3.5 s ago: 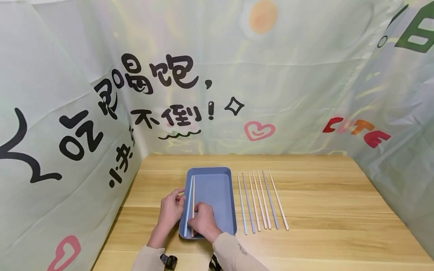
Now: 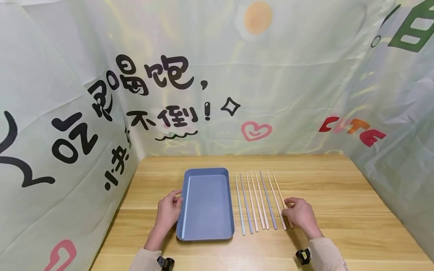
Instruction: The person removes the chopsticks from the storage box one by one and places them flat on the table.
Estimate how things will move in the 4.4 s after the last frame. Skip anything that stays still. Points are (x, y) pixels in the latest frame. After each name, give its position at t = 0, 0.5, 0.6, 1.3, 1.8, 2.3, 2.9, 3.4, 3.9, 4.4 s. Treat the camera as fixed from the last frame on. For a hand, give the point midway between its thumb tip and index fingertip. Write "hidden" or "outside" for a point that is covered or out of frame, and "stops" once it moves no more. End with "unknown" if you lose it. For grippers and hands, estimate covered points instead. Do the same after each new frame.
right hand: (290, 209) (286, 204) (283, 202) (243, 193) (218, 200) (203, 209) (193, 217) (187, 222) stops

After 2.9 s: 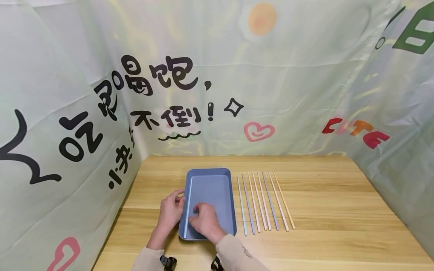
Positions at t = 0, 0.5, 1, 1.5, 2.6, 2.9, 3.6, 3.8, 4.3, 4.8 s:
light blue chopstick: (189, 207) (188, 206) (190, 206) (191, 205) (209, 196) (222, 189) (255, 186) (263, 186) (279, 190) hidden
right hand: (195, 217) (190, 221) (191, 221) (192, 220) (212, 209) (227, 203) (263, 197) (271, 198) (288, 201) unknown

